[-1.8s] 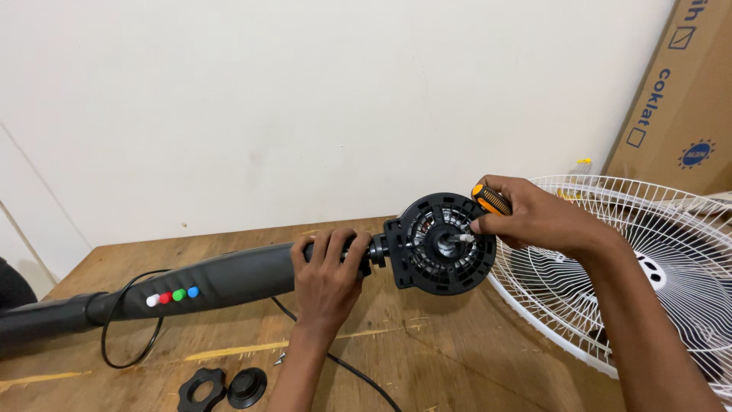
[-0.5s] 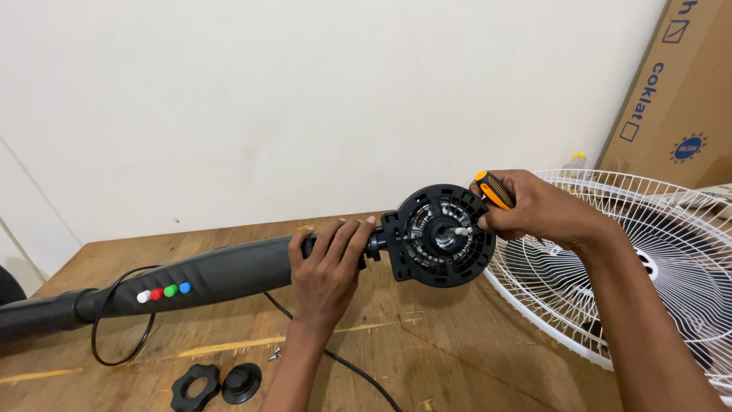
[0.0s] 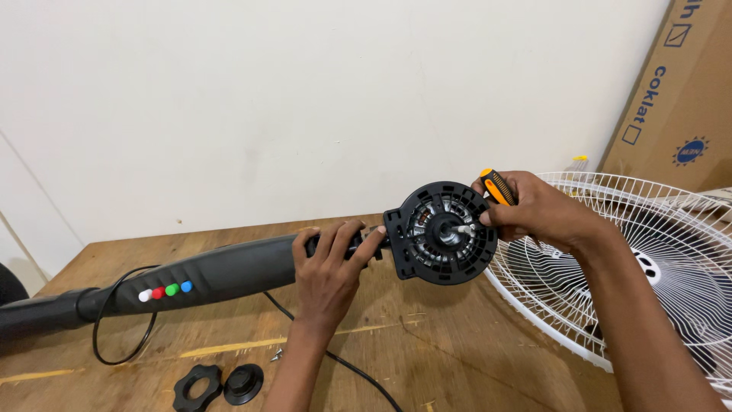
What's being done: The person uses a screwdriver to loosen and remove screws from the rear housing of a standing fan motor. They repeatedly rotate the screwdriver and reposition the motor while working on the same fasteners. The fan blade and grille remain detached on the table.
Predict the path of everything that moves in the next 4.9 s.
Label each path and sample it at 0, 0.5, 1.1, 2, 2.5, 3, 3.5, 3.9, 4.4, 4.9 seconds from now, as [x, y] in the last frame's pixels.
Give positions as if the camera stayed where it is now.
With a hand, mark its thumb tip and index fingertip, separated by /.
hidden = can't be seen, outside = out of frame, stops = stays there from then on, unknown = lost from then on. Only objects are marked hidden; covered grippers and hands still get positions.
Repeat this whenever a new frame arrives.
orange and black screwdriver: [500, 191] [504, 190] [514, 160] [497, 183] [496, 184] [493, 186] [491, 187] [494, 188] [492, 190] [497, 176]
left hand: [350, 246]/[380, 228] [360, 254]/[393, 238] [354, 254]/[391, 234] [354, 252]/[390, 233] [354, 252]/[391, 232] [353, 251]/[389, 230] [348, 249]/[377, 223] [348, 249]/[380, 223] [350, 248]/[389, 224] [350, 250]/[390, 226]
right hand: [477, 223]/[477, 208] [483, 225]/[482, 207] [498, 177]/[497, 153] [485, 202]/[476, 182] [483, 202]/[475, 183] [471, 208]/[481, 191] [478, 208]/[469, 194] [473, 210]/[471, 198] [471, 212]/[469, 200] [477, 196]/[478, 163]

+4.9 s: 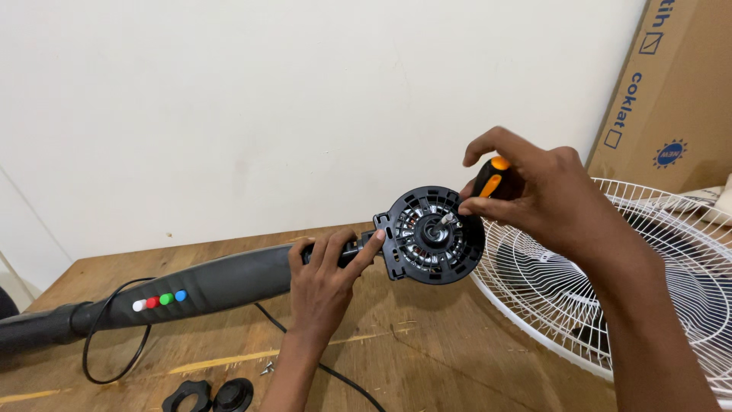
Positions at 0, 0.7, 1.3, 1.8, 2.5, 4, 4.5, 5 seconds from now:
black standing fan body with motor: [272, 272] [273, 272] [275, 273] [276, 274] [276, 276] [279, 286] stops
orange and black screwdriver: [485, 185] [475, 191] [468, 198] [476, 196] [463, 189] hidden hidden [472, 192]
left hand: [343, 260]/[381, 236] [348, 259]/[381, 235] [342, 264]/[380, 232] [340, 265]/[378, 231] [343, 271]/[371, 234] [343, 288]/[371, 242] [352, 292]/[372, 240] [346, 285]/[371, 237]
right hand: [465, 206]/[466, 173] [457, 198]/[457, 162] [458, 207]/[454, 182] [459, 210]/[484, 200] [459, 197]/[448, 173] [457, 248]/[465, 249] [452, 251]/[465, 244] [454, 238]/[462, 237]

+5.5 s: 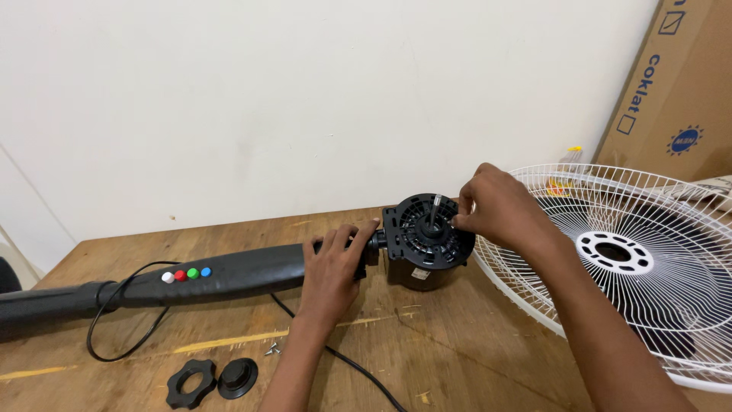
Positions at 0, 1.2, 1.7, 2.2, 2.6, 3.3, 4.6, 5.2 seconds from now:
left hand: [348, 269]/[373, 221] [353, 262]/[360, 232] [350, 259]/[358, 227] [349, 254]/[357, 224] [349, 256]/[359, 230] [342, 243]/[370, 218] [342, 243]/[375, 223] [345, 244]/[376, 223]
right hand: [459, 228]/[473, 224] [452, 224]/[474, 226] [460, 218]/[476, 218] [464, 221]/[477, 215] [464, 219]/[478, 213] [466, 217]/[478, 209] [447, 222]/[470, 209] [448, 218]/[471, 209]

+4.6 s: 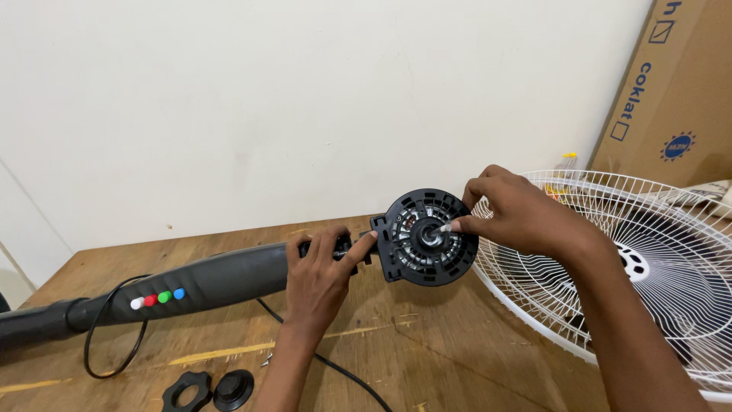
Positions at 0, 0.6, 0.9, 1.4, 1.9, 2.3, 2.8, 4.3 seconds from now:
orange and black screwdriver: hidden hidden hidden hidden hidden [492, 172] [486, 185] [475, 188]
right hand: [447, 232]/[471, 219] [448, 228]/[471, 218] [447, 230]/[473, 220] [452, 233]/[478, 221] [463, 208]/[475, 195] [488, 177]/[482, 153] [474, 195]/[472, 178] [461, 191]/[461, 171]

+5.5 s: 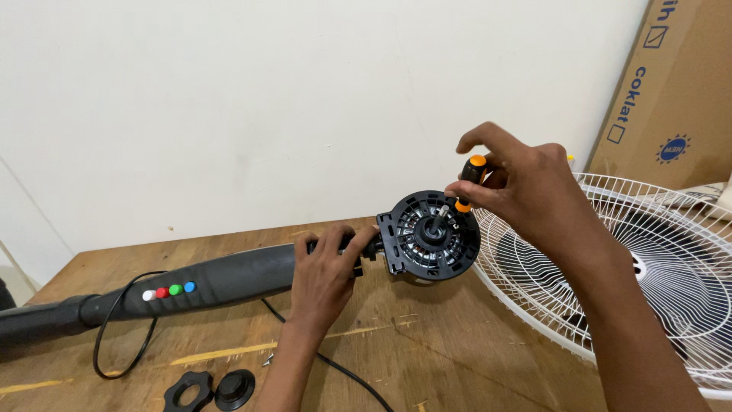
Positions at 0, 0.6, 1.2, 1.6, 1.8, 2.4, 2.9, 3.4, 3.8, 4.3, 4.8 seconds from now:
orange and black screwdriver: [469, 184] [462, 196] [462, 191] [461, 189] [460, 190] [461, 181] [459, 184] [458, 191] stops
left hand: [346, 259]/[371, 224] [344, 264]/[369, 230] [353, 270]/[362, 229] [356, 275]/[364, 232] [356, 274]/[366, 229] [369, 290]/[374, 213] [314, 220]/[275, 218] [322, 258]/[327, 259] [329, 261]/[333, 257] [327, 252]/[330, 254] [328, 250]/[332, 255]
right hand: [445, 188]/[457, 153] [445, 204]/[475, 196] [449, 193]/[452, 175] [449, 195]/[446, 165] [463, 195]/[448, 162] [447, 179]/[461, 166] [448, 180]/[461, 172] [448, 186]/[458, 177] [446, 193]/[456, 179] [442, 204]/[449, 161] [451, 200]/[442, 160]

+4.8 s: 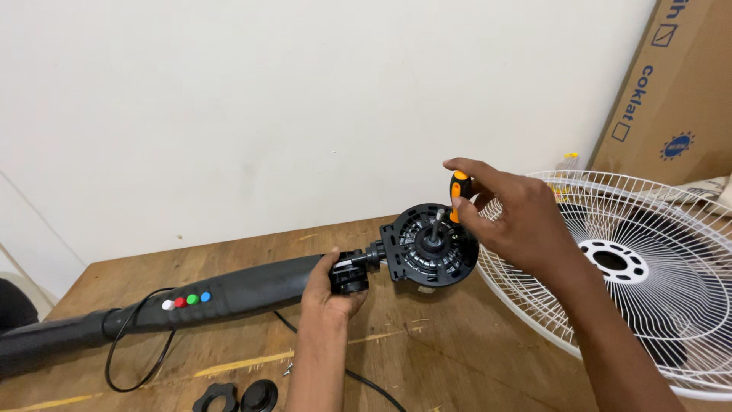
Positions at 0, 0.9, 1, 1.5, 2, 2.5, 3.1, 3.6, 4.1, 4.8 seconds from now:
orange and black screwdriver: [459, 198] [461, 236] [458, 238] [497, 201] [464, 231] [452, 227] [461, 223] [468, 220] [445, 234] [446, 223]
left hand: [334, 251]/[338, 256] [333, 257]/[333, 263] [333, 258]/[334, 263] [325, 259]/[330, 264] [325, 255]/[330, 261] [326, 258]/[332, 263] [327, 259]/[332, 263] [327, 264]/[331, 266] stops
right hand: [453, 202]/[443, 163] [450, 244]/[467, 228] [447, 249]/[466, 232] [483, 209]/[476, 211] [442, 242]/[445, 242] [437, 239]/[450, 244] [435, 252]/[443, 245] [436, 224]/[439, 225] [419, 243]/[426, 242] [417, 242]/[428, 223]

